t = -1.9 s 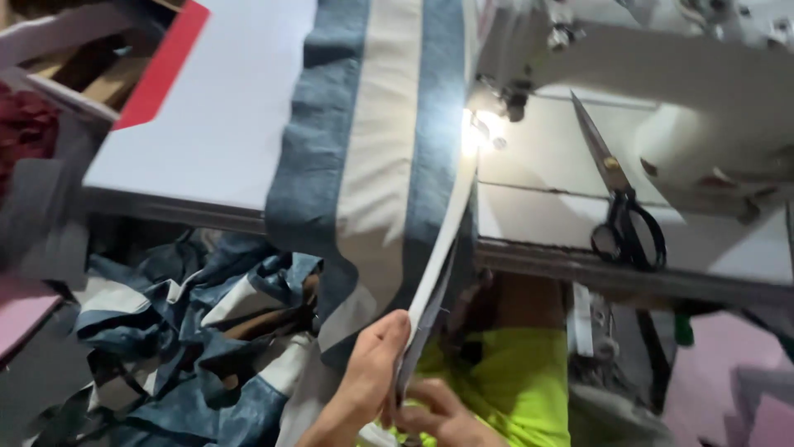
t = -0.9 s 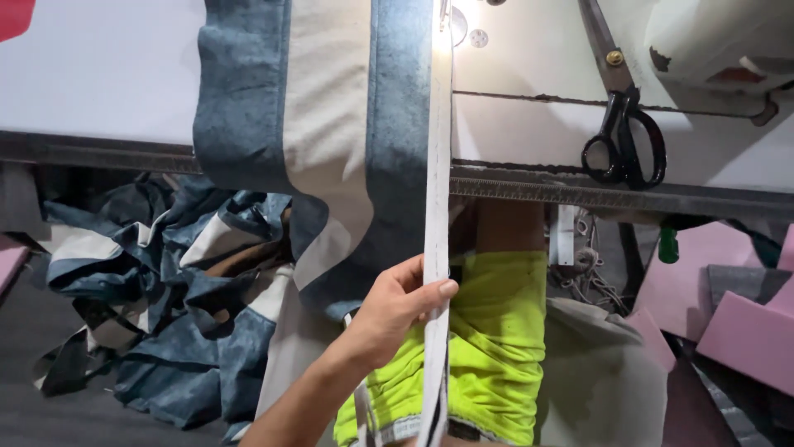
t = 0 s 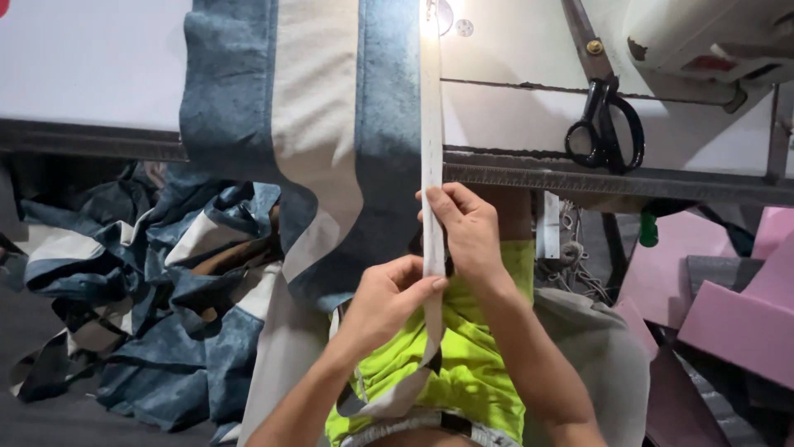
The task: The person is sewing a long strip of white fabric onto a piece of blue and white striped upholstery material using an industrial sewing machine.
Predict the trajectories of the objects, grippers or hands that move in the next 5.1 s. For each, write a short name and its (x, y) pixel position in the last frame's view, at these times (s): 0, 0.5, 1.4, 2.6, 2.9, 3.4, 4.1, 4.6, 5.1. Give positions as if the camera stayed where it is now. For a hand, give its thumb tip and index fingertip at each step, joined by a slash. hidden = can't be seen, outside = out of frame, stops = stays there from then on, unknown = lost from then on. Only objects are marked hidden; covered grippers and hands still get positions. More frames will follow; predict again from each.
blue and white striped upholstery fabric: (313, 124) (309, 124) (315, 125) (338, 109) (337, 109) (321, 113) (316, 115) (334, 93) (360, 78)
long white fabric strip: (433, 223) (477, 215) (432, 227) (433, 217) (430, 215) (425, 212) (426, 212) (425, 210) (432, 212)
left hand: (437, 283)/(437, 277) (424, 99)/(417, 52) (421, 165)/(424, 113) (416, 167)/(443, 136) (412, 166)/(441, 139) (408, 167)/(435, 139) (427, 97)/(430, 70) (419, 57)/(414, 68) (443, 95)/(443, 88)
right hand: (435, 190)/(423, 197) (482, 180)/(464, 188) (432, 218)/(427, 224) (441, 191)/(438, 188) (439, 189)/(442, 186) (437, 195)/(435, 195) (436, 197)/(436, 193) stops

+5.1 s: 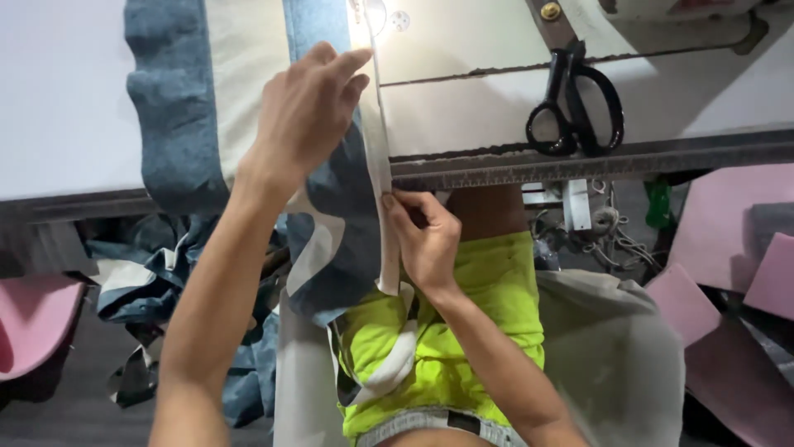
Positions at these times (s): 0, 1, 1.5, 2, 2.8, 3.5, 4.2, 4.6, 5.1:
blue and white striped upholstery fabric: (248, 112) (258, 138) (258, 144) (256, 136) (259, 139) (255, 149) (252, 152) (250, 156) (261, 148)
long white fabric strip: (387, 223) (391, 223) (400, 223) (397, 216) (394, 216) (385, 215) (377, 214) (370, 214) (368, 203)
left hand: (369, 98)/(372, 87) (373, 164)/(363, 137) (381, 106)/(366, 81) (394, 116)/(389, 110) (383, 105)/(386, 112) (372, 158)/(369, 127) (364, 163)/(358, 130) (359, 163)/(354, 133) (258, 130)/(237, 95)
right hand: (390, 202)/(391, 195) (399, 201)/(403, 195) (401, 196)/(403, 191) (398, 187)/(393, 187) (392, 172)/(388, 172) (389, 171)/(393, 171) (377, 173)/(391, 159) (373, 173)/(374, 155) (365, 171)/(371, 154)

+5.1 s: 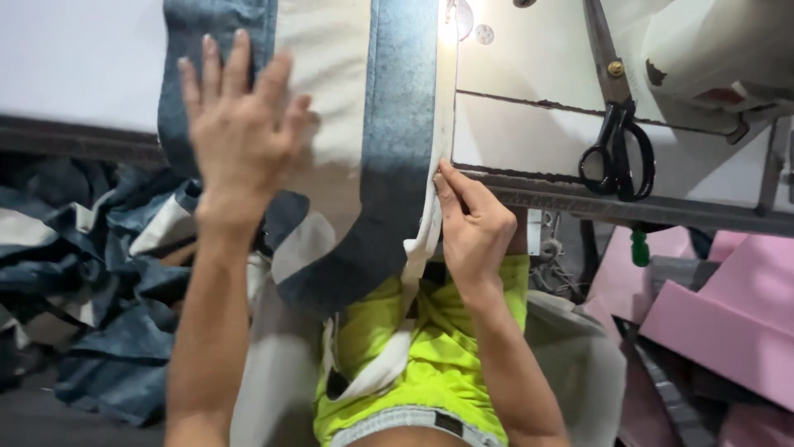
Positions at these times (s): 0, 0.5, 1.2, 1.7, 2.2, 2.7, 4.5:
long white fabric strip: (432, 211) (426, 208) (427, 202) (426, 204) (424, 202) (426, 192) (424, 193)
left hand: (316, 102)/(302, 56) (306, 91)/(288, 39) (309, 90)/(292, 40) (309, 92)/(292, 44) (307, 93)/(290, 44) (301, 79)/(284, 31) (294, 36)/(280, 35)
right hand: (438, 177)/(446, 161) (437, 170)/(446, 155) (437, 171)/(445, 157) (437, 174)/(443, 161) (435, 171)/(441, 158) (434, 150)/(440, 140) (443, 105)/(446, 99)

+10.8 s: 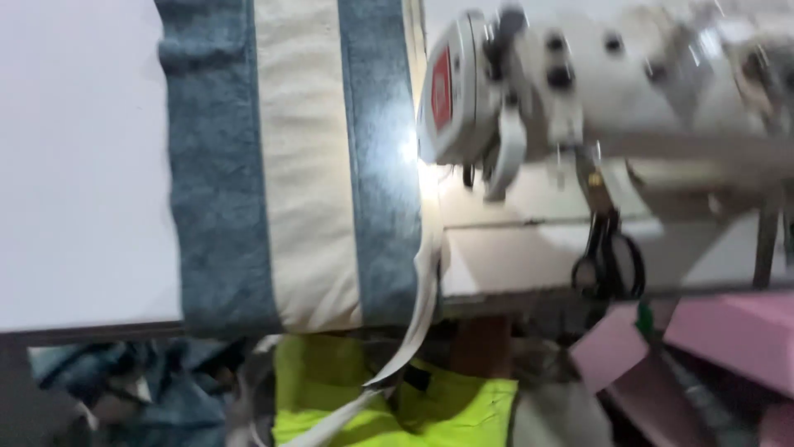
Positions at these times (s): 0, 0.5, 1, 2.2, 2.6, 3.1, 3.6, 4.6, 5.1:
long white fabric strip: (424, 292) (424, 292) (424, 292) (424, 292) (424, 292) (367, 322) (388, 400) (484, 319) (430, 338)
gray cloth-covered chair: (552, 410) outside outside outside outside outside outside stops
right hand: (565, 311)/(558, 314) (557, 407)/(550, 407) (624, 434)/(617, 437) outside outside outside (435, 405)/(425, 391) outside outside

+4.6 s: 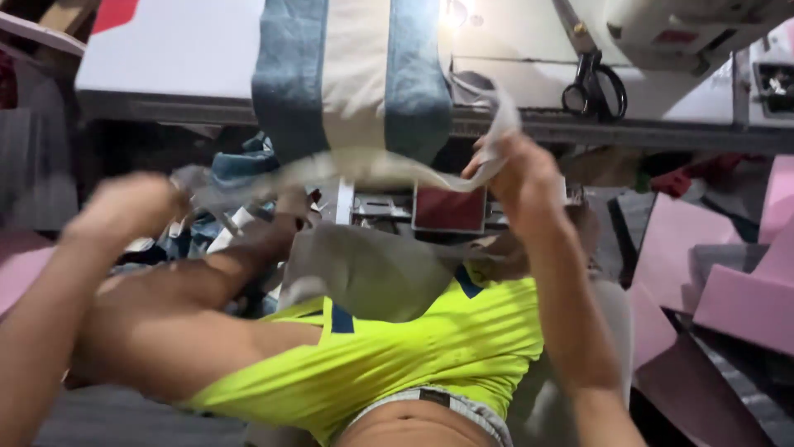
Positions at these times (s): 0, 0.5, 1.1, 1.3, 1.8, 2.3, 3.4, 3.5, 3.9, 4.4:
blue and white striped upholstery fabric: (354, 81) (354, 81) (354, 81) (354, 81) (354, 81) (354, 81) (369, 147) (370, 154) (371, 163) (369, 163)
long white fabric strip: (478, 174) (437, 222) (454, 178) (452, 189) (457, 193) (456, 178) (466, 183) stops
left hand: (173, 204)/(172, 194) (418, 140)/(440, 155) (437, 195)/(440, 191) (435, 215)/(437, 205) (430, 230)/(425, 220) (421, 230)/(428, 237) (426, 191)/(428, 189) (425, 200)/(429, 205) (430, 217)/(432, 231) (436, 242)/(437, 241)
right hand: (509, 137)/(479, 148) (439, 231)/(404, 242) (451, 224)/(447, 211) (435, 249)/(426, 237) (437, 266)/(431, 267) (445, 250)/(438, 243) (450, 214)/(447, 215) (449, 219)/(448, 216) (452, 225)/(450, 226) (454, 228)/(451, 229)

